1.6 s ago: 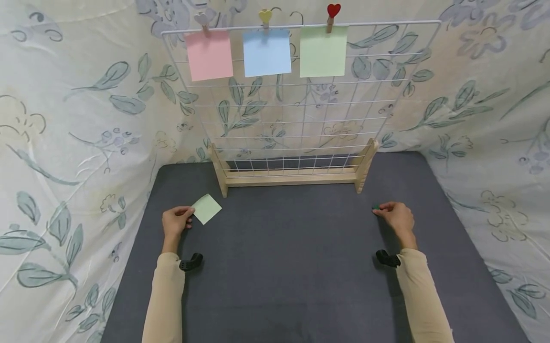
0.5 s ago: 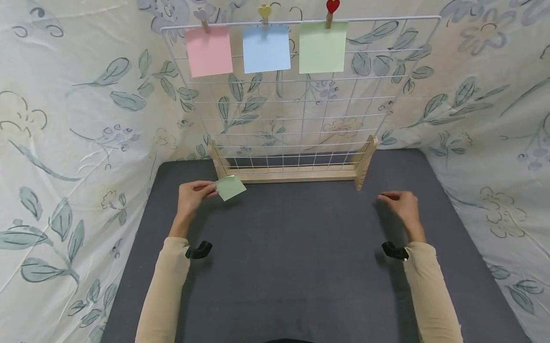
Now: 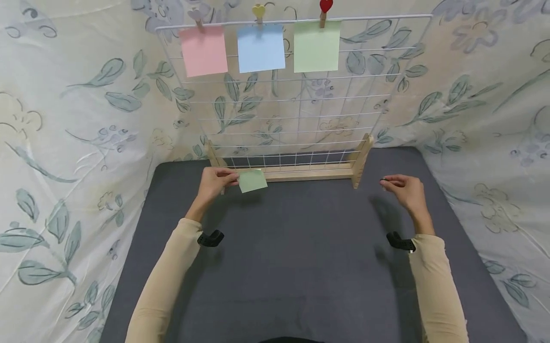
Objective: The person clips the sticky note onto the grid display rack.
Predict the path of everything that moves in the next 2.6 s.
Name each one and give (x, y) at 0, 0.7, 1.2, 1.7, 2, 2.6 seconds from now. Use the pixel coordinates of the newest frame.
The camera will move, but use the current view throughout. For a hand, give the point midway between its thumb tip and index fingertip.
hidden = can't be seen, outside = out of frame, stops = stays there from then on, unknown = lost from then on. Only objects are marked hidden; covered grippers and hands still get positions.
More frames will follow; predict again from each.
light green sticky note: (252, 180) (290, 157) (315, 140) (340, 115) (358, 93) (372, 67)
wooden clip with green heart: (382, 180) (385, 152) (387, 126) (394, 93) (408, 65) (413, 10)
left hand: (240, 175) (277, 148) (301, 130) (328, 103) (345, 79) (361, 47)
right hand: (386, 181) (391, 149) (393, 123) (401, 89) (415, 56) outside

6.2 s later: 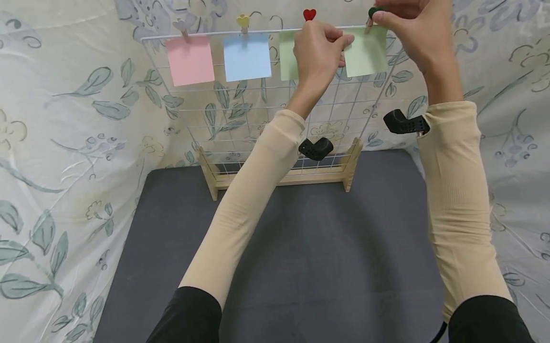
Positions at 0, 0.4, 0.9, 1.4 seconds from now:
left hand: (353, 33) (351, 53) (342, 87) (317, 120)
right hand: (384, 0) (388, 28) (366, 82) (345, 124)

